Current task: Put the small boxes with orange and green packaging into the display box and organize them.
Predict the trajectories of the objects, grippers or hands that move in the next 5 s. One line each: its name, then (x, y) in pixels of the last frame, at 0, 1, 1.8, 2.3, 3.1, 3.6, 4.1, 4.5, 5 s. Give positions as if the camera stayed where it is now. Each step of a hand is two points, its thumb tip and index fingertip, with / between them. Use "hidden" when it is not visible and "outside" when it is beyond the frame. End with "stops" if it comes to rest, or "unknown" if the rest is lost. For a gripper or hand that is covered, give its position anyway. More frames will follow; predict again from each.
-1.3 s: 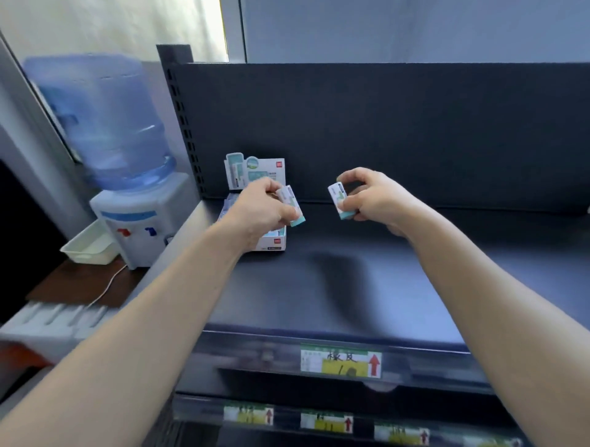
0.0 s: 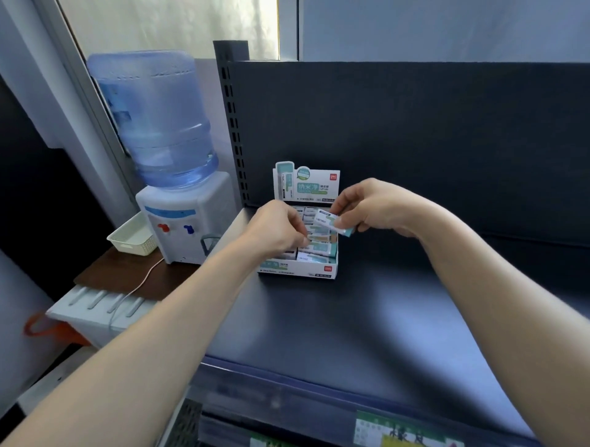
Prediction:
small white and green eraser box: (332, 222) (318, 238) hidden hidden hidden hidden hidden hidden hidden
left hand: (306, 244)/(307, 241) (297, 242)/(304, 235) (299, 254)/(299, 249) (278, 230)/(285, 226) (275, 219)/(283, 216) (286, 213)/(293, 208) (322, 236)/(318, 231) (314, 238)/(310, 236) (304, 212)/(314, 206)
right hand: (336, 226)/(330, 219) (328, 235)/(327, 233) (310, 256)/(323, 233) (314, 230)/(311, 219) (299, 218)/(296, 211) (317, 211)/(312, 205) (323, 221)/(323, 210) (326, 218)/(329, 212) (328, 220)/(328, 205)

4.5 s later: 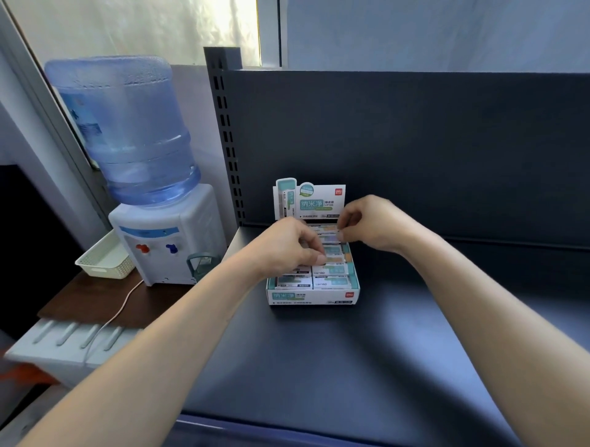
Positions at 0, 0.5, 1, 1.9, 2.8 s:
left hand: (327, 261)/(325, 260) (312, 232)/(321, 224) (290, 236)/(283, 222) (283, 234)/(288, 224) (278, 251)/(284, 238)
right hand: (336, 237)/(337, 230) (338, 239)/(335, 222) (323, 244)/(336, 232) (331, 231)/(332, 225) (324, 249)/(330, 258)

